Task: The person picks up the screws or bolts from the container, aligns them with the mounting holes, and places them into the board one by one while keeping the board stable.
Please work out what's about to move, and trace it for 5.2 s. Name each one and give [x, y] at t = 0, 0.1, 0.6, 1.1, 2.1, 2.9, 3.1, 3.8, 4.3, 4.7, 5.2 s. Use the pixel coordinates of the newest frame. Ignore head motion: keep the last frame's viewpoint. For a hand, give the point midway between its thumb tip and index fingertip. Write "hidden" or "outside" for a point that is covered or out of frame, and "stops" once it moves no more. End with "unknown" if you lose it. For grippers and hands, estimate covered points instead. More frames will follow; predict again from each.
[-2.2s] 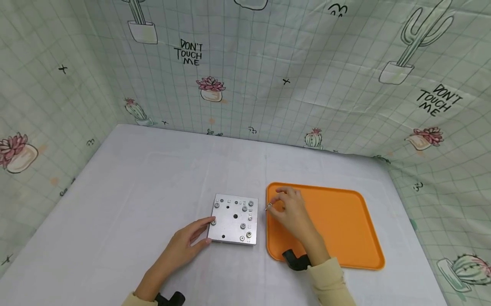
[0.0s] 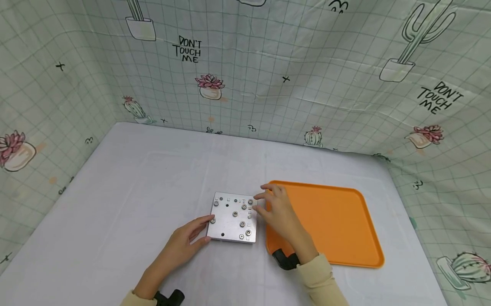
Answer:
small silver screw: hidden hidden hidden hidden [284, 206] [283, 207] [283, 207] [271, 211] [251, 219] [231, 228] [222, 232]
right hand: [256, 203] [261, 201] [279, 196] [284, 200] [285, 205] [285, 206] [285, 206] [275, 210] [254, 220] [234, 229] [223, 233]

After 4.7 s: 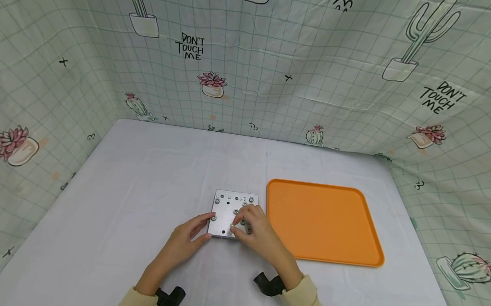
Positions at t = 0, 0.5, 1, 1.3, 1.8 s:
small silver screw: [232, 226] [223, 230] [223, 231] [224, 231] hidden
right hand: [235, 227] [224, 230] stops

